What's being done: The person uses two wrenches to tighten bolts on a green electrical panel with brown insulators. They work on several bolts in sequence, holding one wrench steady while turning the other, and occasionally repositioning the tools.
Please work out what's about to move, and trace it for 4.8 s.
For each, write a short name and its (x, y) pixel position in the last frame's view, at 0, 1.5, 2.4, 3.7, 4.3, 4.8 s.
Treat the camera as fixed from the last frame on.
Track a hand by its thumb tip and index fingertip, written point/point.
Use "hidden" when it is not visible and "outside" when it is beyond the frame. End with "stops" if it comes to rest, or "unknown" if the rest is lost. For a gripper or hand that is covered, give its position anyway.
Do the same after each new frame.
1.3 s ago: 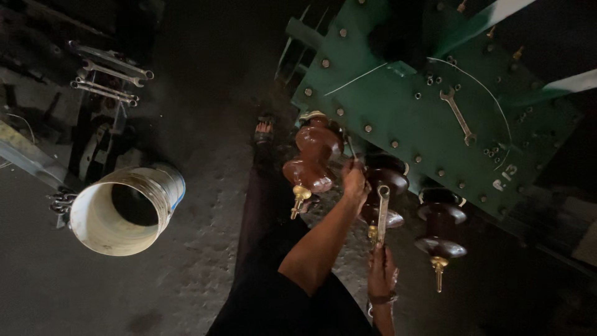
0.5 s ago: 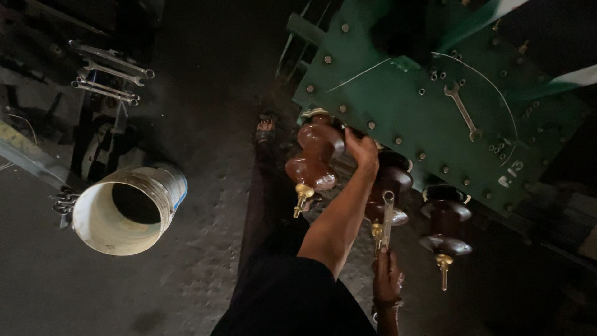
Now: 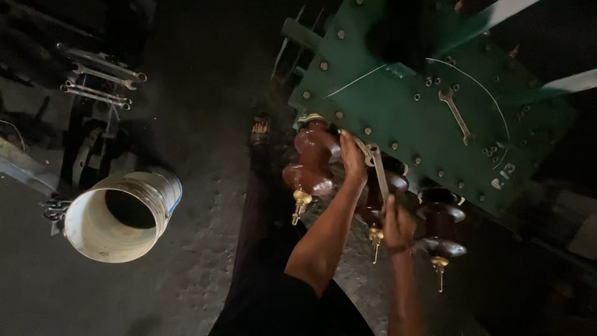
long double ring wrench: (385, 196) (390, 145) (392, 122) (409, 150) (401, 131) (401, 133)
large open-end wrench: (359, 146) (352, 153) (353, 151) (349, 156) (358, 180) (362, 178)
hex bolt: (339, 115) (334, 126) (337, 124) (308, 102) stops
left hand: (342, 131)/(345, 128) (326, 124)/(330, 129) (328, 124)/(333, 126) (352, 158)/(350, 155) (363, 193)/(361, 190) (362, 194)/(363, 196)
right hand: (393, 198)/(384, 215) (373, 151)/(393, 167) (376, 132)/(393, 139) (399, 155)/(408, 159) (400, 140)/(416, 135) (397, 152)/(419, 143)

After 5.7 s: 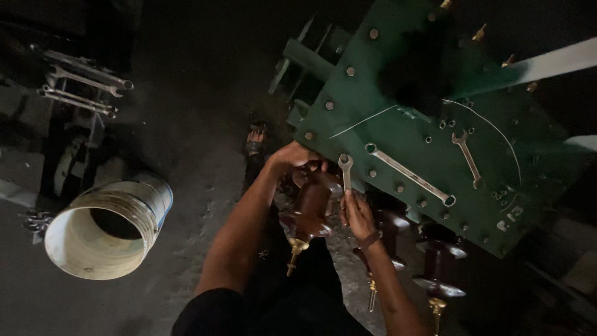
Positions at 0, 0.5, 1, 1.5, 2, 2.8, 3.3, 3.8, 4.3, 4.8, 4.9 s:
large open-end wrench: (348, 190) (379, 153) (354, 187) (394, 139) (349, 190) (362, 191) (370, 190) (397, 181) (402, 149) stops
hex bolt: (344, 159) (353, 159) (353, 162) (352, 161) (354, 163) (352, 162) (352, 162) (376, 175) stops
left hand: (317, 165)/(321, 164) (339, 159)/(335, 160) (341, 161)/(341, 162) (341, 160)/(341, 158) (339, 166)/(346, 157) (327, 167)/(337, 162) (339, 165)/(345, 159) (338, 164)/(342, 160) (337, 159)/(335, 161) (329, 162)/(334, 157) (324, 160)/(334, 155)
right hand: (350, 192)/(343, 208) (383, 160)/(409, 166) (361, 192)/(355, 215) (408, 157)/(413, 161) (356, 196)/(345, 213) (364, 193)/(366, 208) (371, 194)/(377, 215) (390, 188)/(401, 196) (401, 169)/(414, 166) (349, 161)/(370, 150) (350, 159)/(366, 152)

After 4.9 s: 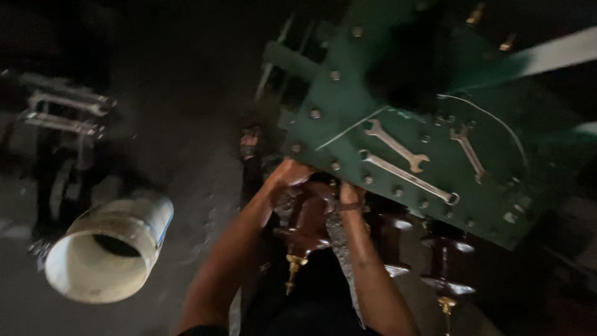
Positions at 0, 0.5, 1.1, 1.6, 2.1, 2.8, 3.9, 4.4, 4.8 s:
long double ring wrench: (409, 177) (409, 177) (409, 177) (409, 177) (409, 177) (403, 173) (364, 231) (403, 250) (391, 241)
large open-end wrench: (396, 146) (396, 146) (396, 146) (396, 146) (396, 146) (391, 142) (359, 222) (355, 210) (343, 202)
left hand: (318, 161)/(328, 156) (309, 163)/(318, 159) (314, 165)/(321, 158) (315, 163)/(320, 159) (270, 171)/(268, 161) (381, 147)/(387, 139) (353, 208)/(359, 206) (353, 179)/(354, 173) (342, 179)/(340, 164)
right hand: (345, 158)/(362, 149) (343, 159)/(352, 148) (338, 163)/(344, 155) (335, 163)/(344, 156) (345, 198)/(350, 197) (397, 177)/(406, 165) (360, 235)/(355, 230) (398, 249)/(388, 254) (379, 234)/(381, 247)

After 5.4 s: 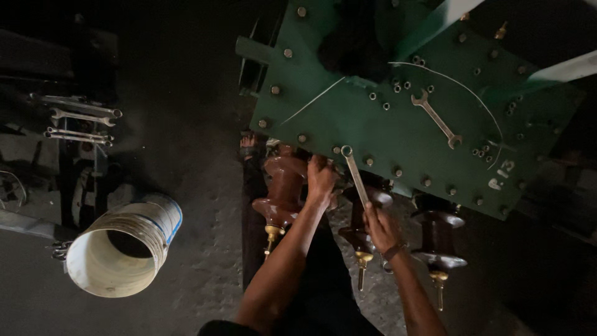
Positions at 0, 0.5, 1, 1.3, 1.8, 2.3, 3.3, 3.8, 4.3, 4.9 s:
long double ring wrench: (368, 207) (382, 191) (400, 148) (368, 200) (372, 197) (384, 189) (328, 124) (328, 128) (324, 130) (319, 124)
left hand: (332, 160)/(332, 146) (338, 149)/(329, 144) (333, 149)/(325, 147) (333, 152)/(323, 149) (327, 156)/(323, 154) (334, 155)/(326, 150) (340, 157)/(351, 157) (344, 161)/(353, 161) (337, 164)/(344, 161) (325, 157)/(331, 151)
right hand: (372, 205)/(370, 225) (378, 187)/(385, 202) (382, 157)/(409, 164) (364, 190)/(376, 213) (362, 182)/(379, 203) (372, 179)/(386, 191) (316, 119)/(332, 126) (318, 125)/(334, 133) (315, 127)/(333, 138) (309, 122)/(325, 131)

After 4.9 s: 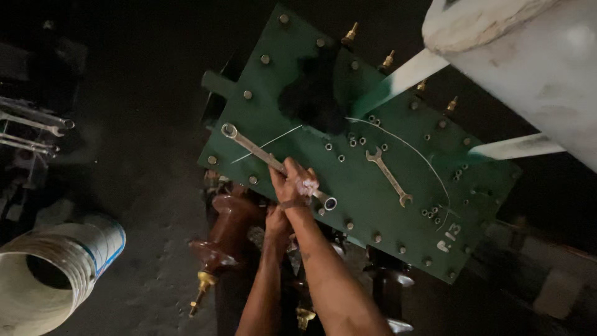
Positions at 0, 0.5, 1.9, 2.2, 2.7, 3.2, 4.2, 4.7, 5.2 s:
long double ring wrench: (280, 167) (287, 166) (287, 163) (284, 162) (285, 158) (327, 160) (391, 269) (401, 279) (397, 281)
large open-end wrench: hidden hidden hidden hidden hidden (277, 227) (297, 210) stops
left hand: (287, 198)/(294, 192) (306, 198)/(305, 194) (295, 190)/(305, 185) (288, 192)/(304, 187) (292, 192)/(296, 193) (313, 202)/(307, 197) (301, 214)/(288, 193) (310, 206)/(314, 207) (314, 206)/(315, 204)
right hand: (271, 163)/(286, 174) (280, 160)/(294, 175) (280, 162)/(296, 170) (275, 160)/(291, 170) (277, 154)/(294, 167) (313, 165)/(332, 174) (378, 262)/(391, 272) (387, 270)/(399, 279) (386, 272)/(396, 279)

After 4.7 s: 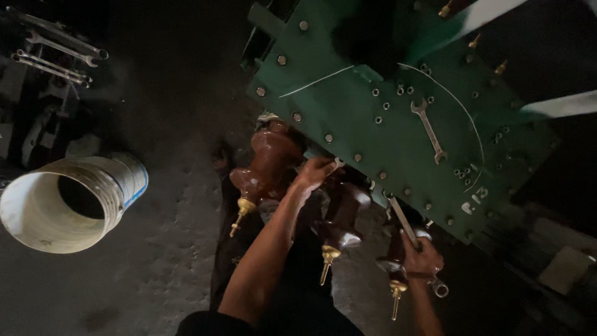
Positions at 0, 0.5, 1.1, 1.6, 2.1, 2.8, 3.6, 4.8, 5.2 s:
long double ring wrench: (415, 242) (412, 242) (373, 209) (410, 185) (417, 169) (370, 207) (426, 147) (348, 155) (351, 156)
large open-end wrench: (325, 168) (324, 163) (323, 163) (321, 162) (319, 160) (321, 161) (317, 157) (316, 195) (320, 195)
left hand: (335, 163)/(338, 165) (339, 164)/(341, 162) (357, 156)/(345, 147) (358, 156)/(343, 146) (355, 155)/(342, 146) (357, 153)/(349, 152) (336, 161)/(333, 155) (334, 184)/(344, 170) (337, 182)/(347, 172)
right hand: (403, 232)/(413, 241) (403, 233)/(411, 241) (372, 201)/(374, 211) (398, 178)/(406, 185) (396, 170)/(414, 182) (370, 192)/(373, 195) (388, 145)/(412, 158) (332, 142)/(347, 153) (334, 145)/(348, 154)

